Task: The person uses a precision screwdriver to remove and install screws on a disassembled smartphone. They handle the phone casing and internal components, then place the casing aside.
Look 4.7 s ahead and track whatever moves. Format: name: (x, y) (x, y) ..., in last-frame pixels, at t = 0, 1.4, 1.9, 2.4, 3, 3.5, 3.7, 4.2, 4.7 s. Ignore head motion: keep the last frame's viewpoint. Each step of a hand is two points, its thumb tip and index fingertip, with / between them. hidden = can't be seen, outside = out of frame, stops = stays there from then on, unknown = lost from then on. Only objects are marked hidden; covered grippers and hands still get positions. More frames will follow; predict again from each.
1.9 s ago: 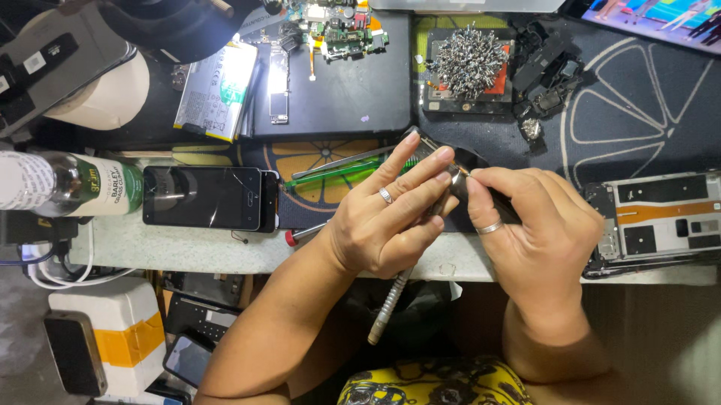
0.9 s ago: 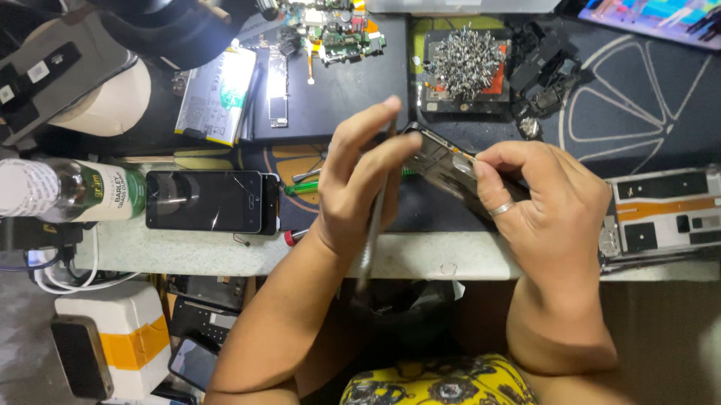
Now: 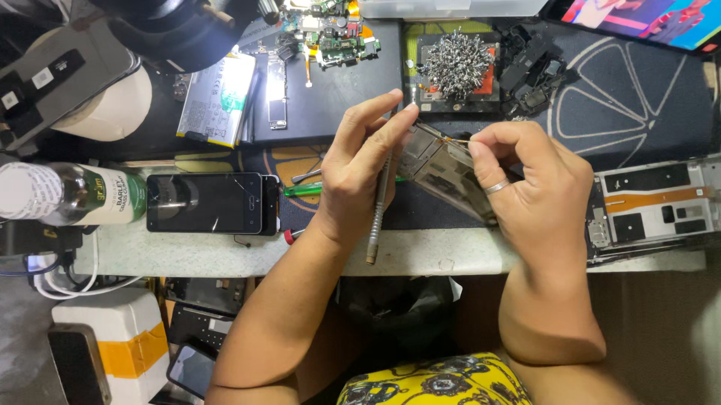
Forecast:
silver metal precision knife tool: (383, 186) (379, 194) (328, 232) (318, 262) (316, 263) (368, 264) (383, 257) (384, 263) (381, 268)
gray smartphone casing: (456, 175) (454, 181) (447, 186) (434, 213) stops
small orange flex cable: (455, 141) (447, 137) (440, 154) (414, 184) (418, 189) (415, 189) (415, 187) stops
left hand: (402, 134)/(412, 108) (408, 138)/(412, 119) (373, 153)/(368, 138) (364, 215)/(358, 204) (356, 216)/(351, 204) (400, 219)/(396, 214) (404, 219)/(406, 208) stops
right hand: (472, 144)/(486, 143) (456, 146)/(463, 130) (448, 158)/(454, 144) (425, 190)/(420, 179) (429, 187)/(429, 181) (429, 189)/(429, 182) (427, 185)/(429, 179) (427, 184)/(427, 176) (427, 181)/(425, 173)

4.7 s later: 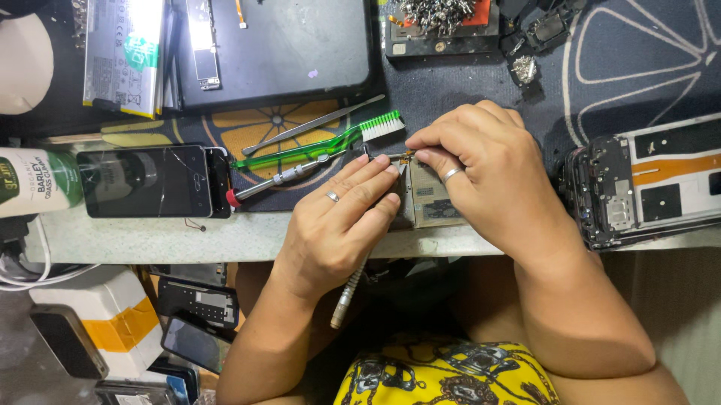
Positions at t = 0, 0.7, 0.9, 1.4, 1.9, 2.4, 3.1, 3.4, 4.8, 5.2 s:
silver metal precision knife tool: (360, 270) (361, 271) (369, 277) (372, 282) (384, 270) (387, 286) (377, 280) (383, 274) stops
left hand: (391, 206)/(393, 194) (392, 207)/(394, 194) (398, 204)/(393, 205) (400, 205)/(393, 205) (398, 202)/(396, 195) (404, 204)/(399, 204) (400, 220)/(397, 209) (401, 210)/(398, 201) (401, 205)/(399, 201) (401, 204)/(398, 201)

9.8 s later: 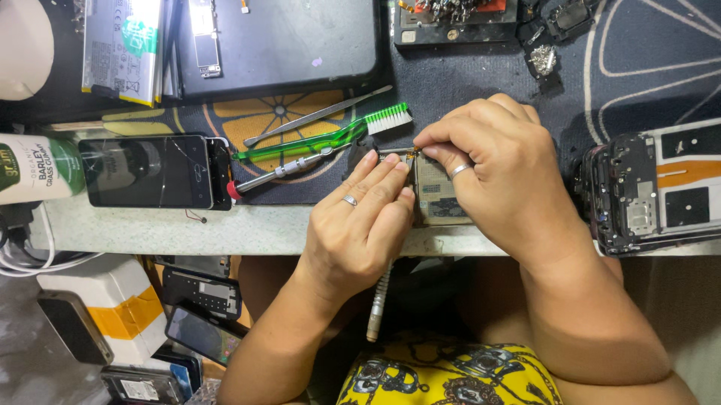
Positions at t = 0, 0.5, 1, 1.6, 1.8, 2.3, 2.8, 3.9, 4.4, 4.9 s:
silver metal precision knife tool: (388, 268) (382, 268) (386, 267) (388, 269) (388, 269) (387, 269) (392, 270) (392, 274) (392, 274) (337, 278)
small orange flex cable: (412, 153) (413, 155) (413, 151) (413, 152) (413, 152) (412, 154) (414, 152) (420, 154) (420, 154) (443, 136)
left hand: (407, 195)/(404, 193) (406, 194)/(405, 189) (405, 192)/(404, 190) (407, 195)/(404, 192) (407, 195)/(405, 191) (407, 193)/(405, 191) (411, 197)/(408, 193) (414, 200)/(410, 196) (412, 200)/(406, 204) (389, 211)/(369, 211)
right hand: (430, 149)/(428, 142) (433, 149)/(428, 142) (431, 148)/(428, 143) (433, 147)/(428, 142) (433, 148)/(429, 143) (431, 148)/(428, 143) (433, 148)/(430, 143) (439, 148)/(437, 144) (441, 145)/(439, 143) (463, 132)/(463, 133)

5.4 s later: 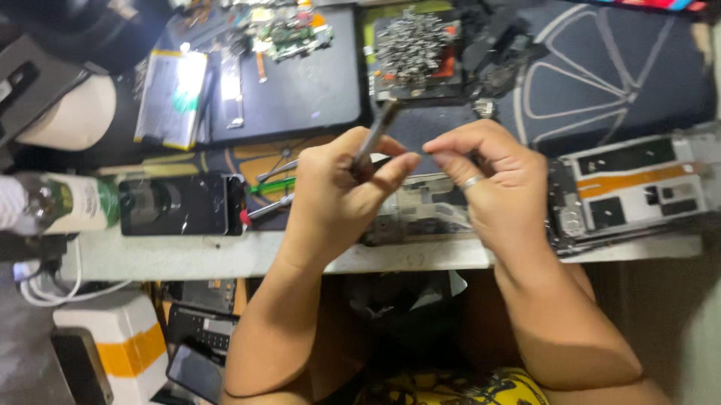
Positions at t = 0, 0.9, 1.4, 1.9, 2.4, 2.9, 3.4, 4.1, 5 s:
silver metal precision knife tool: (372, 137) (392, 91) (394, 115) (395, 69) (400, 73) (403, 70) (393, 72) (409, 109) (394, 67)
small orange flex cable: (421, 154) (416, 122) (411, 145) (445, 105) (435, 111) (432, 115) (423, 119) hidden (421, 119)
left hand: (407, 159)/(395, 156) (407, 128)/(397, 128) (398, 148)/(396, 144) (405, 116)/(414, 114) (425, 119)/(429, 110) (423, 120)/(427, 117) (415, 119)/(417, 123) (420, 123)/(420, 114) (404, 114)/(413, 116)
right hand: (435, 154)/(435, 147) (422, 128)/(431, 120) (422, 139)/(418, 135) (462, 104)/(461, 105) (455, 105)/(455, 105) (450, 106)/(440, 108) (440, 112)/(433, 114) (448, 109)/(444, 105) (428, 124)/(486, 79)

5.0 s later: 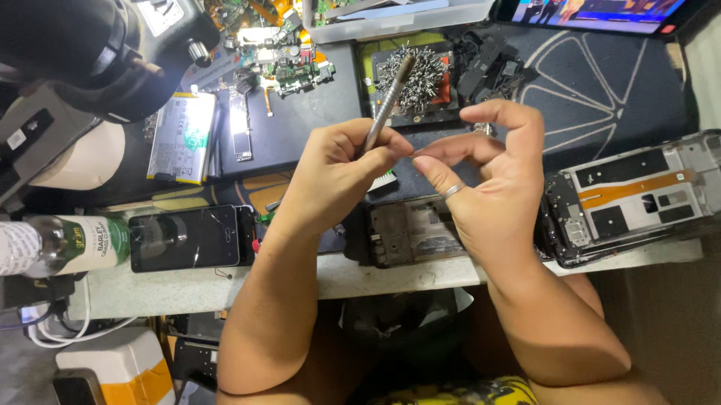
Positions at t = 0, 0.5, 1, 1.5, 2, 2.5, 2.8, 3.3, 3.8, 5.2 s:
silver metal precision knife tool: (385, 109) (397, 118) (392, 112) (389, 116) (389, 118) (399, 116) (385, 106) (395, 121) (390, 114) (393, 115)
small orange flex cable: (412, 155) (420, 163) (419, 159) (416, 161) (414, 162) (413, 165) (416, 168) (416, 172) (419, 165) (415, 172)
left hand: (397, 151)/(405, 152) (409, 166)/(412, 164) (410, 159)/(409, 159) (403, 160)/(405, 161) (402, 161)/(405, 160) (400, 156)/(407, 163) (386, 152)/(401, 163) (410, 168)/(408, 168) (413, 160)/(407, 163) (411, 169)/(407, 169)
right hand: (420, 160)/(471, 119) (431, 167)/(469, 108) (424, 166)/(460, 115) (419, 168)/(454, 120) (418, 169)/(449, 120) (421, 176)/(442, 117) (425, 174)/(444, 116) (423, 176)/(444, 113) (422, 171)/(453, 112) (420, 177)/(450, 110)

